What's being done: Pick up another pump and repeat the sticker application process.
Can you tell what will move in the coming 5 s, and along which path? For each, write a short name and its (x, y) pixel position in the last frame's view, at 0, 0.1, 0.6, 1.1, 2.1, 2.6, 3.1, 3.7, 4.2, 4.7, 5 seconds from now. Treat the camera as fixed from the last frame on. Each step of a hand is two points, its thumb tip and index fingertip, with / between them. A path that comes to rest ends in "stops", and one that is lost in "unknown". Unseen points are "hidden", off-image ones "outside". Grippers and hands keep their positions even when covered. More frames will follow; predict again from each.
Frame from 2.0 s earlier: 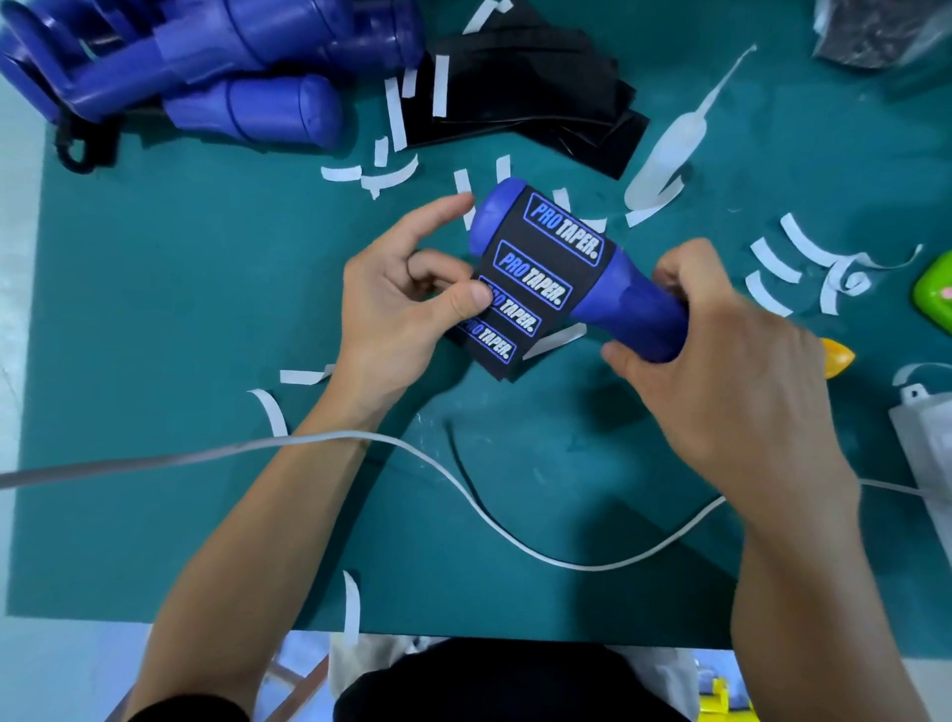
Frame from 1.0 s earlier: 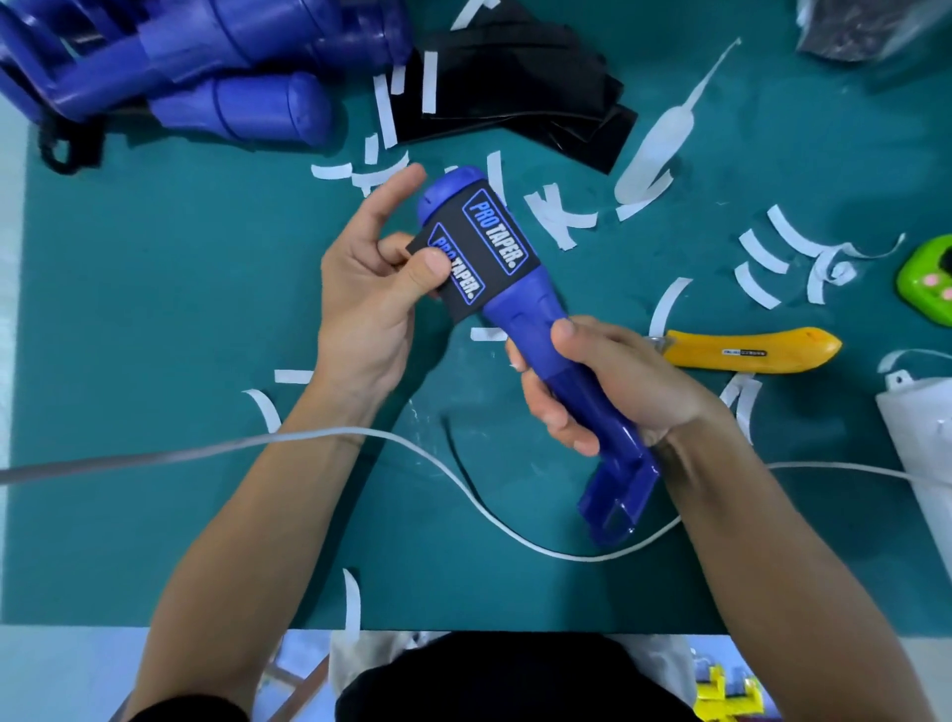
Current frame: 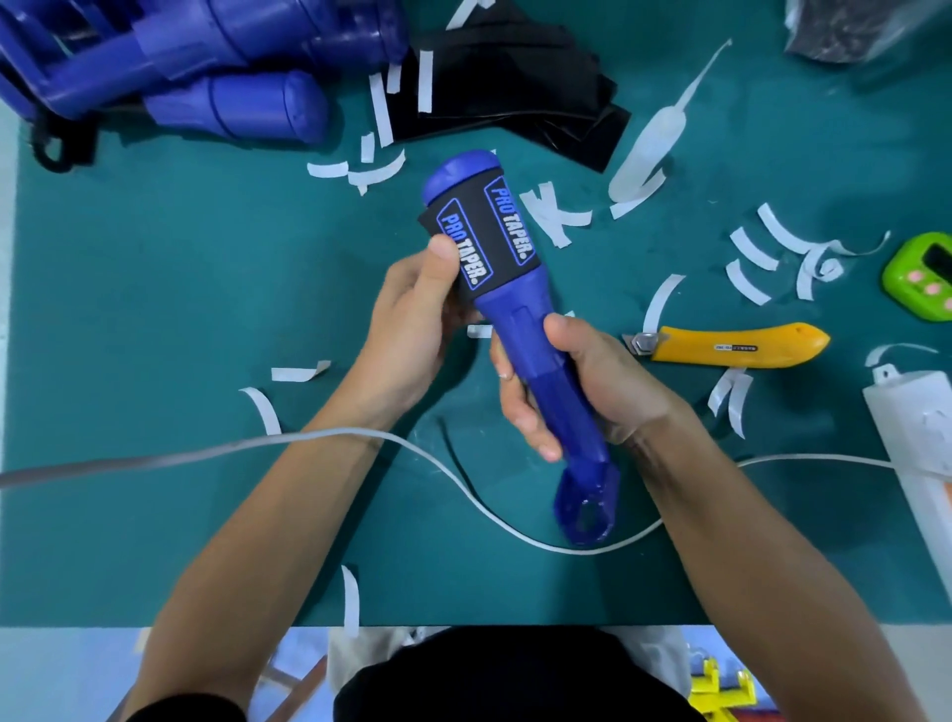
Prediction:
blue plastic pump: (533, 339) (516, 332) (516, 263) (463, 295) stops
black ProTaper sticker: (482, 234) (477, 228) (575, 218) (544, 282) (535, 277) (546, 287) (549, 285) (546, 282) (546, 283) (545, 279) (546, 274)
left hand: (454, 211)/(497, 265) (433, 219)/(501, 260) (573, 234)/(583, 185) (522, 321)/(505, 254) (522, 303)/(509, 251) (518, 300)/(514, 262) (518, 299)/(515, 263) (519, 292)/(512, 257) (517, 292)/(510, 256) (543, 313)/(519, 248) (542, 306)/(518, 242)
right hand: (530, 320)/(502, 375) (512, 318)/(477, 375) (567, 265)/(586, 128) (542, 309)/(571, 262) (555, 290)/(570, 287) (569, 287)/(569, 260) (586, 308)/(575, 247) (695, 284)/(711, 274) (761, 242)/(710, 270) (582, 295)/(591, 301) (584, 307)/(596, 318)

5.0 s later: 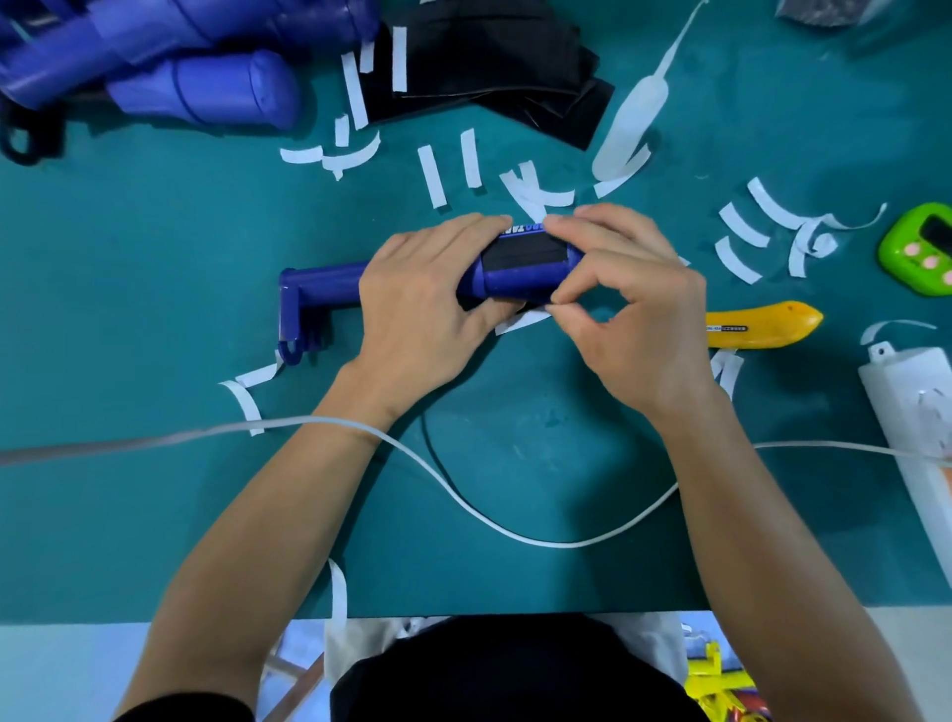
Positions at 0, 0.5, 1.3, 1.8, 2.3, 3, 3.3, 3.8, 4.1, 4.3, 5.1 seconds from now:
white squeeze glue bottle: (632, 127) (632, 127) (673, 219) (700, 200) (744, 199) (692, 273) (633, 284) (616, 282) stops
right hand: (565, 291)/(576, 301) (718, 128)/(724, 149) (642, 237)/(668, 189) (709, 200)/(687, 192) (697, 213)/(694, 202) (624, 228)/(635, 240) (567, 259)/(590, 256) (546, 265)/(585, 257) (539, 274)/(579, 260) stops

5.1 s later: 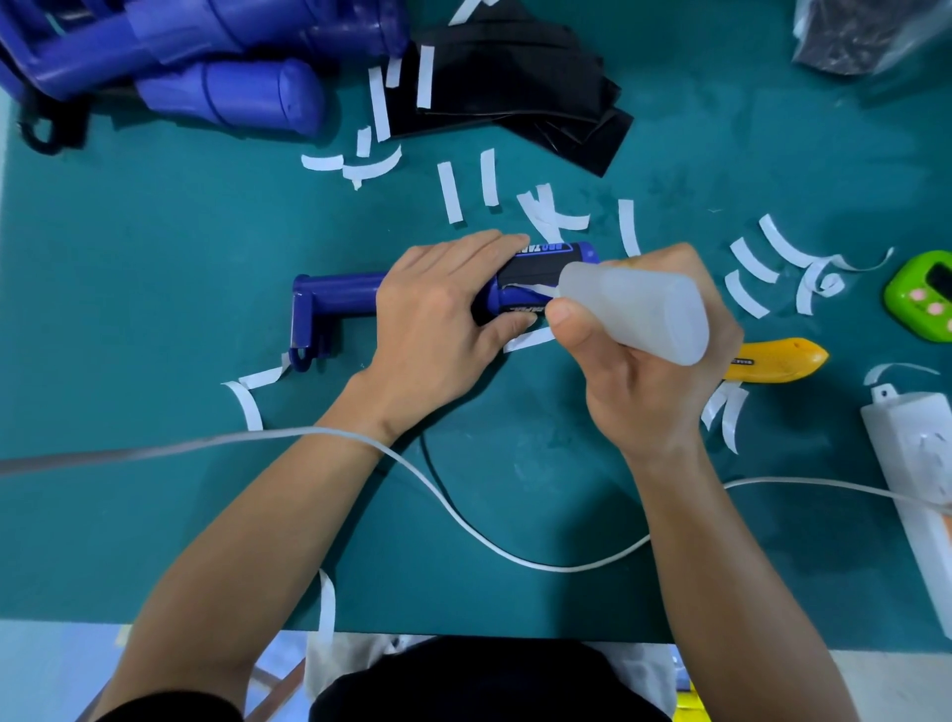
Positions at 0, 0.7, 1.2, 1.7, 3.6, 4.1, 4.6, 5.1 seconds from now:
white squeeze glue bottle: (637, 310) (672, 304) (696, 301) (717, 304) (855, 312) (911, 251) (740, 130) (721, 146)
right hand: (559, 291)/(595, 281) (582, 278)/(623, 277) (593, 276)/(635, 278) (604, 274)/(640, 276) (648, 288)/(731, 286) (748, 243)/(763, 259) (714, 155)/(710, 130) unknown

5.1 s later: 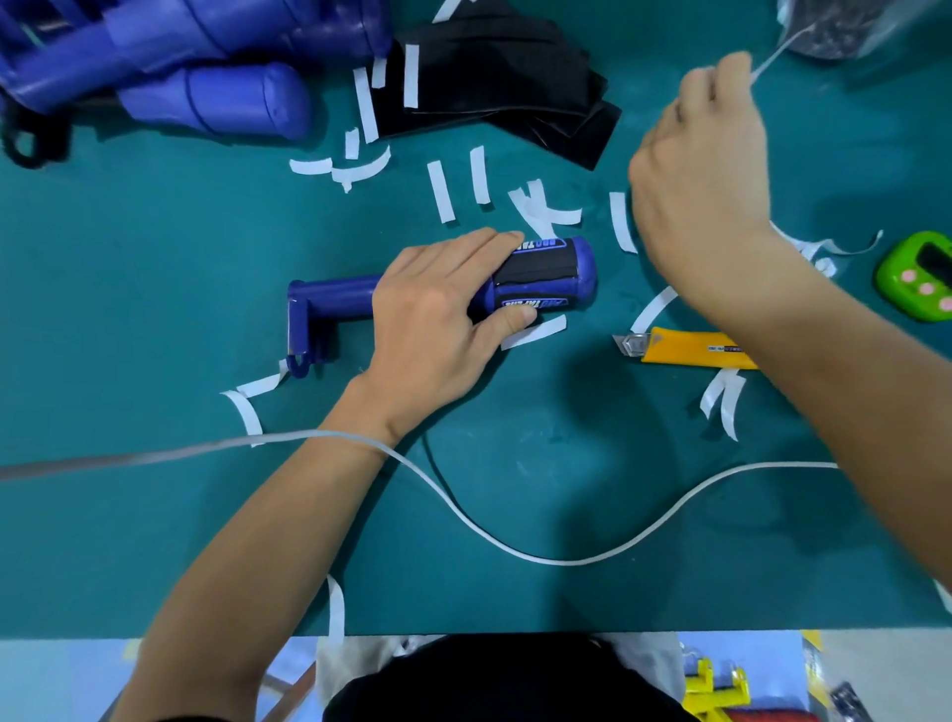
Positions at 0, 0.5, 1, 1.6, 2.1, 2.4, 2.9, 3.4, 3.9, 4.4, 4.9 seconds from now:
white squeeze glue bottle: (702, 137) (686, 154) stops

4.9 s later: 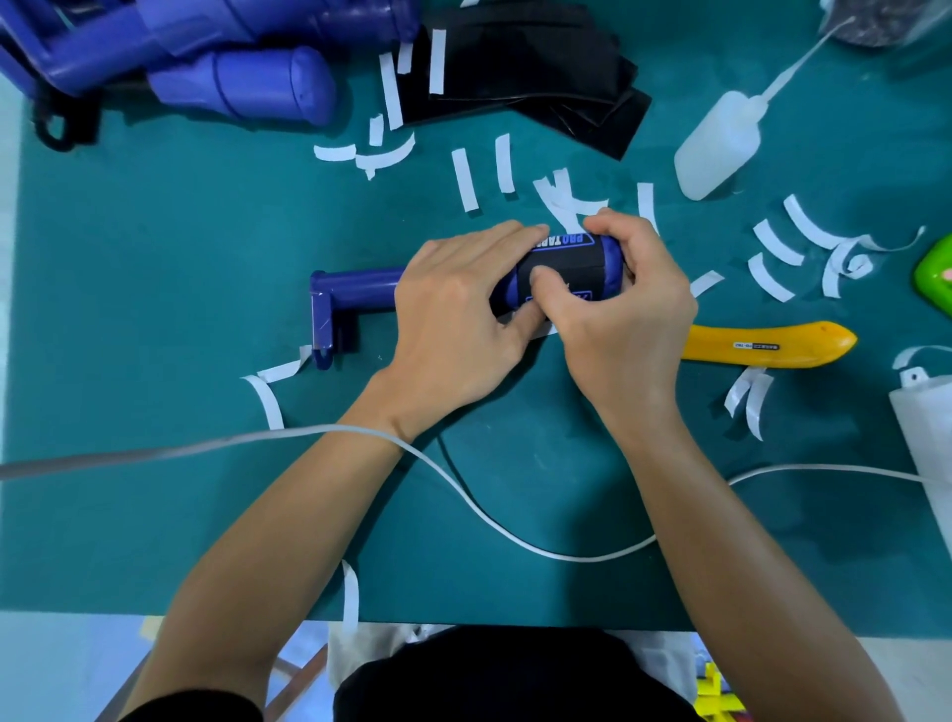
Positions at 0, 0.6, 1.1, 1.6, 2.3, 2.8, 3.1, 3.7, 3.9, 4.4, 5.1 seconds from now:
left hand: (537, 298)/(528, 233) (537, 299)/(530, 235) (531, 297)/(530, 234) (530, 299)/(529, 236) (528, 297)/(531, 234) (530, 295)/(528, 238) (549, 258)/(524, 221) (505, 262)/(508, 215) (493, 261)/(504, 206) (495, 256)/(500, 200) (537, 267)/(523, 220)
right hand: (542, 269)/(583, 226) (555, 267)/(576, 228) (539, 276)/(570, 234) (539, 282)/(571, 232) (574, 281)/(581, 221) (614, 274)/(605, 205) (576, 266)/(592, 210) (601, 271)/(598, 209) (604, 267)/(594, 214) (561, 265)/(573, 221) (746, 253)/(760, 296)

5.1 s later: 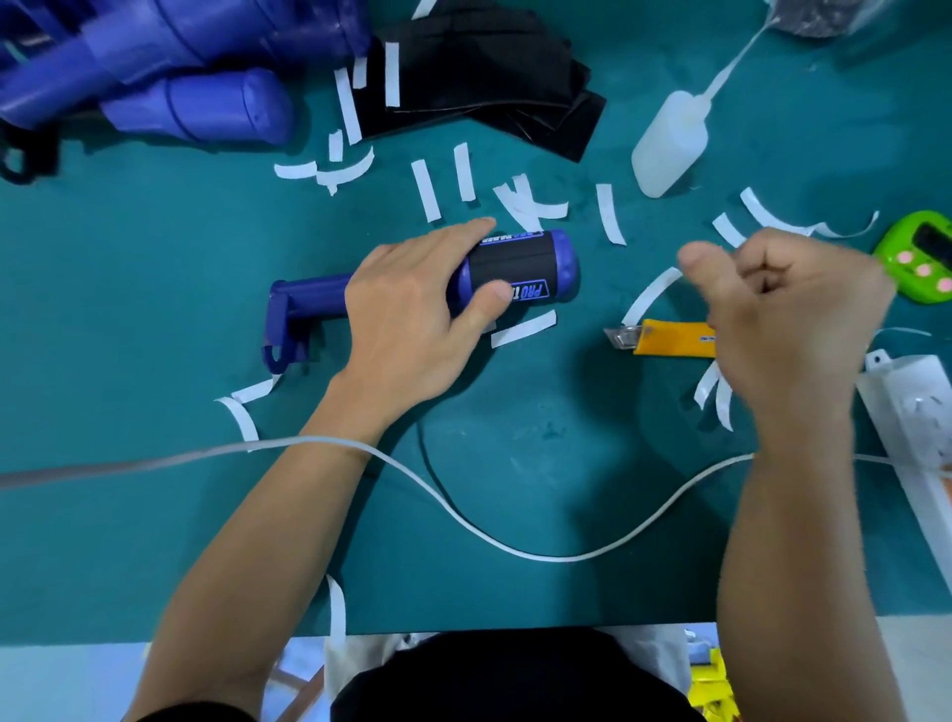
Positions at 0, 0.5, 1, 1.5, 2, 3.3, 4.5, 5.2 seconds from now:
yellow utility knife: (704, 339) (709, 331) (623, 312) (600, 322) (587, 315) (664, 288) (683, 315) (683, 315)
left hand: (498, 274)/(483, 227) (501, 299)/(477, 242) (499, 295)/(475, 236) (500, 288)/(471, 230) (503, 283)/(470, 231) (505, 280)/(468, 229) (474, 266)/(462, 199) (459, 273)/(470, 215)
right hand: (697, 249)/(715, 290) (700, 355)/(686, 319) (617, 318)/(620, 270) (594, 328)/(596, 277) (584, 323)/(607, 272) (656, 296)/(678, 259) (544, 271)/(526, 218) (550, 255)/(525, 223)

